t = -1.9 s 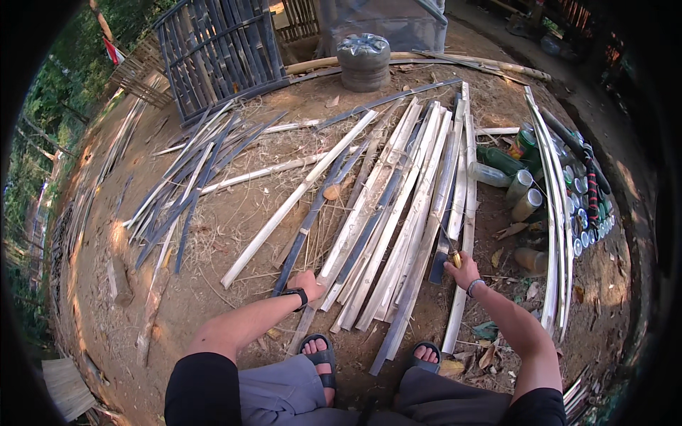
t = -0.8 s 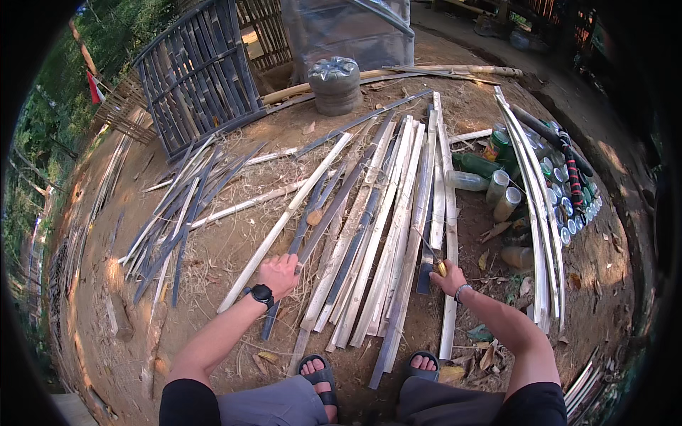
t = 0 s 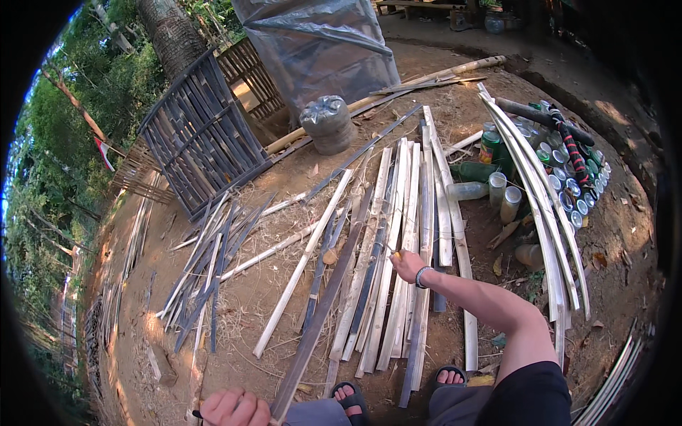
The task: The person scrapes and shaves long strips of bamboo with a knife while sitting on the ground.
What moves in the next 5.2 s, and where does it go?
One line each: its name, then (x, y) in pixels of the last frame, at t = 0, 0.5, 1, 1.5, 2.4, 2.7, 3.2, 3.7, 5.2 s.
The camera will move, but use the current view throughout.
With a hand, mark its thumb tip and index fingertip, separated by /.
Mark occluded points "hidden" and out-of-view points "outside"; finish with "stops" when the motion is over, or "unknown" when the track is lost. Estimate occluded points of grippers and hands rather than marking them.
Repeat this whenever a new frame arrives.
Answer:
knife with yellow handle: (390, 251) (318, 278) (317, 272) (305, 297) (311, 281) (304, 286) (329, 250) (340, 239) (282, 302)
long flat bamboo strip with a knot: (326, 298) (260, 281) (281, 286) (286, 285) (282, 279) (286, 277) (292, 274) (297, 272) (271, 286)
left hand: (271, 411)/(258, 400) (158, 368)/(184, 374) (179, 400)/(230, 398) (179, 407)/(232, 412) (163, 405)/(213, 416) unknown
right hand: (391, 255)/(400, 262) (333, 298)/(340, 293) (332, 296)/(345, 288) (325, 318)/(341, 311) (325, 297)/(338, 291) (323, 303)/(335, 297) (340, 265)/(350, 262) (345, 255)/(356, 252) (308, 323)/(322, 315)

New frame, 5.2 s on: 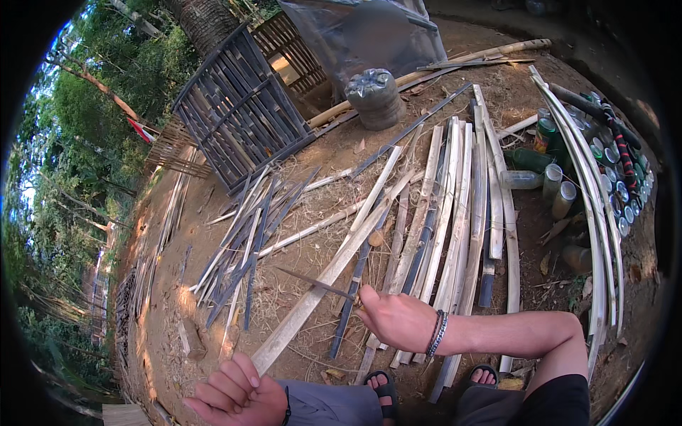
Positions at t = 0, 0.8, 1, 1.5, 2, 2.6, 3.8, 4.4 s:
knife with yellow handle: (334, 290) (351, 256) (390, 220) (370, 234) (390, 212) (328, 207) (293, 305) (302, 295)
long flat bamboo strip with a knot: (327, 277) (335, 265) (343, 263) (335, 257) (334, 255) (258, 239) (289, 273) (297, 269)
left hand: (180, 396)/(233, 413) (176, 391)/(227, 407) (182, 391)/(235, 409) (168, 392)/(219, 405) (162, 383)/(212, 401) (146, 308)/(169, 306) (186, 340)/(211, 348) (176, 347)/(199, 359)
right hand: (360, 315)/(376, 305) (372, 275)/(385, 269) (396, 238)/(407, 235) (381, 251)/(392, 248) (396, 226)/(404, 224) (324, 252)/(339, 251) (305, 317)/(319, 318) (318, 303)/(336, 306)

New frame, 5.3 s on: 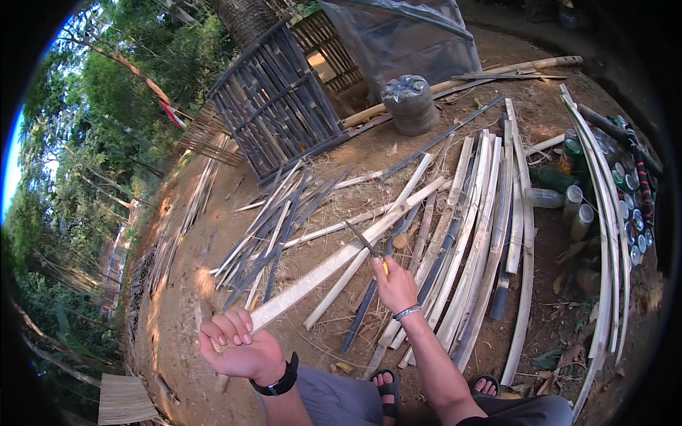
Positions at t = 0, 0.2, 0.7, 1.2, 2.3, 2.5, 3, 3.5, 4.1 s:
knife with yellow handle: (370, 247) (329, 291) (319, 287) (332, 291) (370, 275) (341, 293) (387, 272) (319, 307) (336, 295)
long flat bamboo strip with a knot: (334, 262) (320, 271) (307, 298) (313, 296) (306, 295) (306, 296) (309, 295) (295, 303) (287, 310)
left hand: (199, 331)/(220, 345) (178, 345)/(201, 361) (130, 396)/(135, 340) (203, 341)/(242, 327) (173, 341)/(211, 325) (172, 344)/(209, 328) (177, 347)/(216, 328) (176, 356)/(216, 334) (179, 363)/(218, 338)
right hand: (374, 259)/(384, 271) (342, 293)/(355, 302) (331, 301)/(342, 308) (340, 308)/(350, 315) (374, 282)/(381, 296) (354, 299)/(364, 310) (387, 276)/(394, 291) (330, 316)/(342, 327) (343, 305)/(353, 320)

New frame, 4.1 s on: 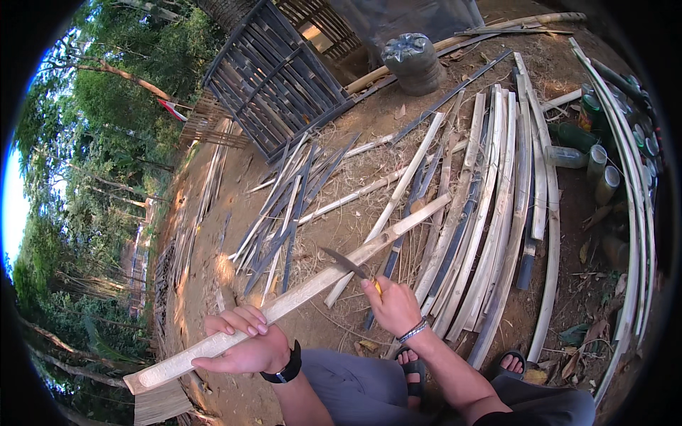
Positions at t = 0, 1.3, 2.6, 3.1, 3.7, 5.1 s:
knife with yellow handle: (356, 269) (374, 261) (382, 258) (404, 248) (386, 255) (400, 265)
long flat bamboo strip with a knot: (300, 294) (315, 293) (323, 291) (330, 285) (334, 293) (335, 298)
left hand: (191, 361)/(228, 331) (191, 371)/(231, 344) (193, 377)/(233, 349) (181, 380)/(225, 353) (165, 396)/(204, 373) (165, 409)/(206, 385)
right hand: (364, 281)/(377, 295) (380, 269)/(390, 285) (388, 268)/(400, 285) (408, 249)/(415, 274) (396, 263)/(410, 284) (397, 264)/(413, 289)

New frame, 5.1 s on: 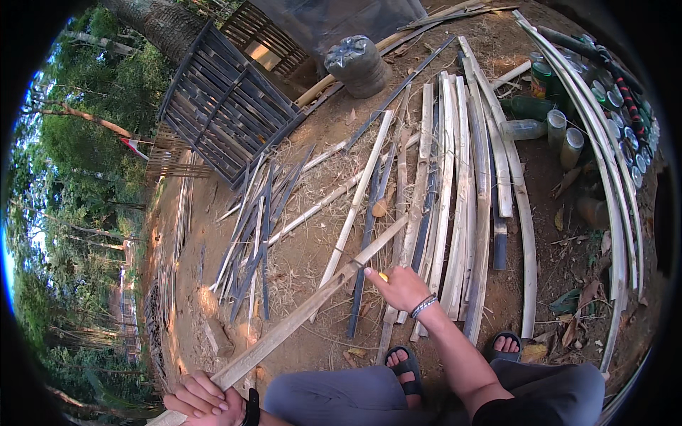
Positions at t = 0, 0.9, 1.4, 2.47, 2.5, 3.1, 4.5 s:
knife with yellow handle: (367, 269) (360, 262) (369, 268) (489, 267) (489, 274) (423, 296) (413, 295)
long flat bamboo strip with a knot: (302, 313) (296, 313) (304, 310) (374, 317) (374, 316) (377, 308) (355, 311)
left hand: outside/(194, 412) outside/(196, 404) outside/(198, 415) (179, 411)/(189, 387) (178, 412)/(188, 389) (173, 382)/(193, 375) (177, 368)/(195, 363)
right hand: (362, 269)/(386, 290) (364, 268)/(387, 291) (372, 267)/(392, 286) (494, 282)/(504, 284) (492, 289)/(500, 289) (434, 301)/(445, 305) (420, 306)/(431, 306)

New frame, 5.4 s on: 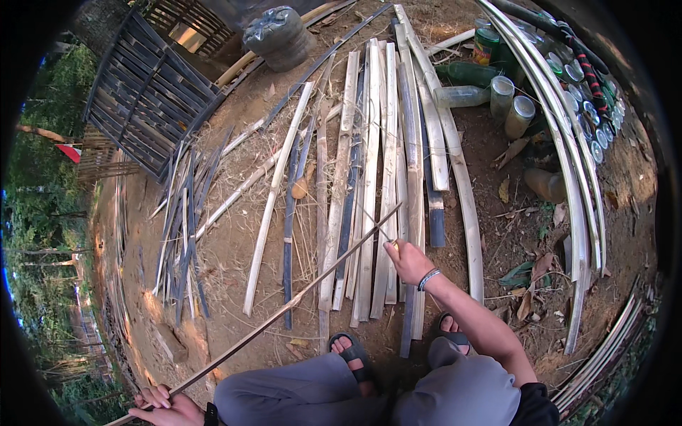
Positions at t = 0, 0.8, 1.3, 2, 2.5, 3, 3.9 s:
knife with yellow handle: (385, 233) (379, 237) (389, 241) (337, 296) (343, 307) (347, 297) (366, 287)
long flat bamboo strip with a knot: (283, 309) (286, 307) (283, 321) (280, 340) (288, 342) (285, 342) (284, 346)
left hand: (130, 408)/(141, 397) (130, 419)/(137, 403) outside/(141, 422) outside outside stops
right hand: (387, 244)/(395, 250) (387, 241)/(401, 255) (391, 261)/(408, 261) (354, 309)/(369, 297) (363, 322)/(380, 314) (364, 312)/(381, 302) (386, 306)/(389, 291)

